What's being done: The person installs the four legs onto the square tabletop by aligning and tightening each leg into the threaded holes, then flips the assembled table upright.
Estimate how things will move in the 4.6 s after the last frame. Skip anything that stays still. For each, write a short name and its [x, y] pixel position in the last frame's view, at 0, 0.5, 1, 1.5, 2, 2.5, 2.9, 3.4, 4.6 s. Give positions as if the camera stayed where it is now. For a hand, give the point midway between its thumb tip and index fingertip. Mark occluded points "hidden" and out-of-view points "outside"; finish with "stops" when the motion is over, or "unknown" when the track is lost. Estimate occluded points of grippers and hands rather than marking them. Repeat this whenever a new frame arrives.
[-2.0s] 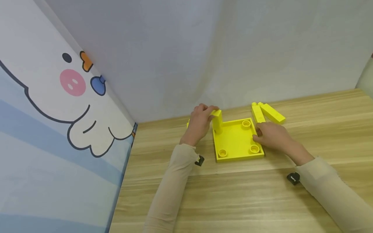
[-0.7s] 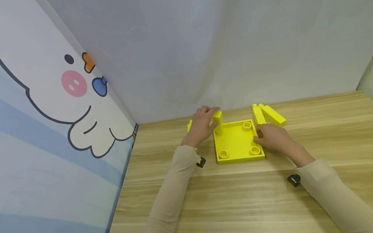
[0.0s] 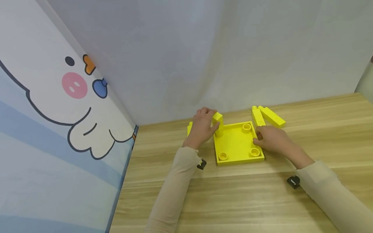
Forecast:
left hand: [214, 117] [215, 117] [213, 121] [213, 120] [211, 122] [211, 135] [213, 138] stops

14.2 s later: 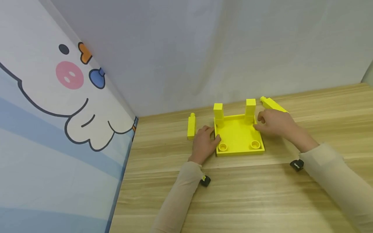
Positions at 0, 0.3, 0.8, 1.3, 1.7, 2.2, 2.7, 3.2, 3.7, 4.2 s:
yellow square table leg: [191, 126] [191, 126] [191, 126] [191, 126] [192, 125] [191, 126] [191, 123] [189, 122] [198, 122] [215, 130]
left hand: [213, 131] [212, 131] [213, 130] [199, 124] [189, 129] [189, 134] [186, 129] [184, 122] [194, 122] [209, 128]

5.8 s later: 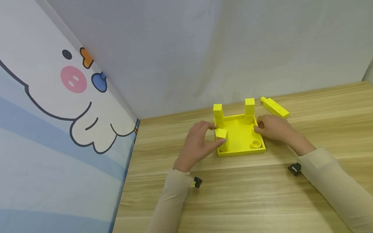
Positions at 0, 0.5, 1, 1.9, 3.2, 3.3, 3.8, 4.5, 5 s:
left hand: [216, 134] [217, 132] [217, 132] [220, 128] [220, 131] [219, 131] [221, 130] [219, 134] [219, 134]

